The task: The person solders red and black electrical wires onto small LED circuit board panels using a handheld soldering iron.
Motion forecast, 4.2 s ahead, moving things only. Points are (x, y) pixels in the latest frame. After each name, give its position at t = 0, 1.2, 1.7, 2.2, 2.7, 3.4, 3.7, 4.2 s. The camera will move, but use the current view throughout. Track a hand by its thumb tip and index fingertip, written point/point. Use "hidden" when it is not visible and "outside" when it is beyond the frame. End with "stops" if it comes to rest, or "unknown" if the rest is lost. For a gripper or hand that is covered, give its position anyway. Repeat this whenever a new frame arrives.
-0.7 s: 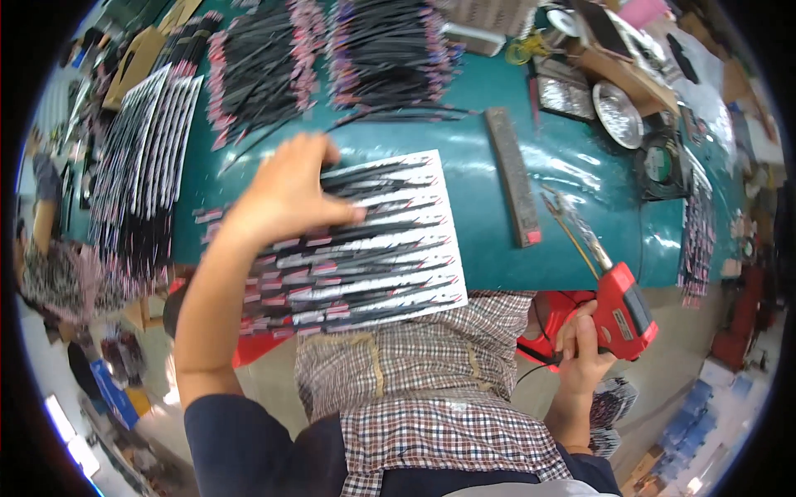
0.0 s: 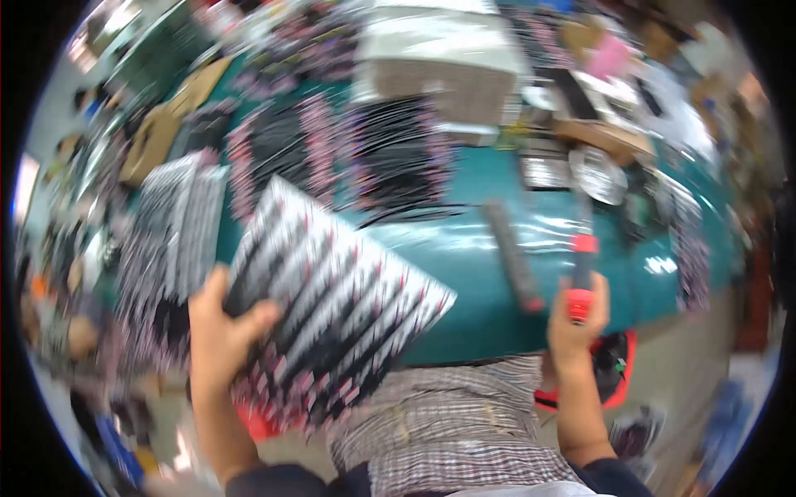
white LED panel with wires: (321, 304) (150, 241) (158, 247) hidden hidden hidden hidden hidden
red soldering iron: (582, 267) (599, 256) (584, 251) (582, 261) stops
stack of wired LED panels: (168, 248) (168, 248) (168, 248) (168, 248) (176, 268) (195, 326) (213, 343) (224, 345)
left hand: (277, 308)/(229, 297) (132, 235)/(130, 219) (140, 234)/(131, 214) (129, 242)/(146, 255) (139, 247)/(160, 249) (158, 326)/(178, 318) (174, 363)/(188, 347) (207, 380)/(219, 361)
right hand: (564, 282)/(579, 274) (615, 254)/(592, 246) (588, 255)/(595, 283) (209, 254)/(238, 261) (182, 248)/(200, 262) (204, 350)/(231, 330) (236, 389)/(258, 357) (261, 397)/(290, 330)

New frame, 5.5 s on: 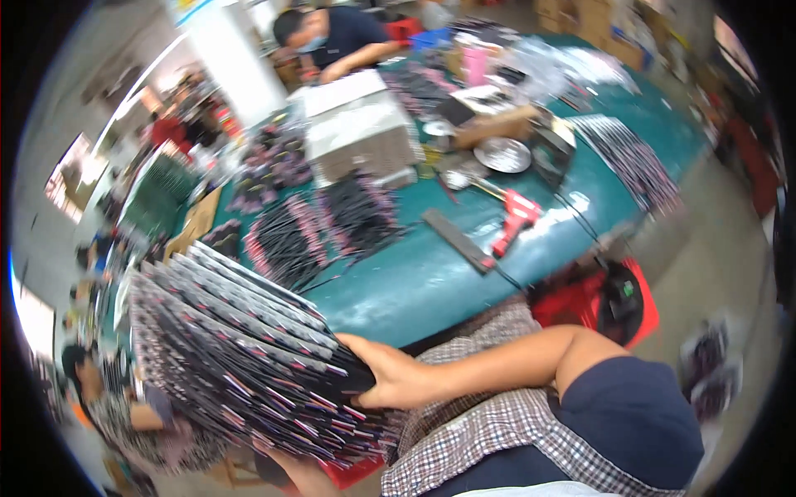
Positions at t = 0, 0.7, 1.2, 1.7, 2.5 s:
stack of wired LED panels: (255, 354) (642, 142) (659, 160) (631, 157) (564, 118)
left hand: (251, 427)/(261, 386) (630, 137)/(617, 134) (589, 190)/(591, 166) (412, 199)/(414, 194) (370, 249)/(375, 241)
right hand: (354, 399)/(327, 335) (686, 197)/(679, 176) (697, 180)/(696, 180) (675, 170)/(680, 159) (465, 90)/(449, 70)

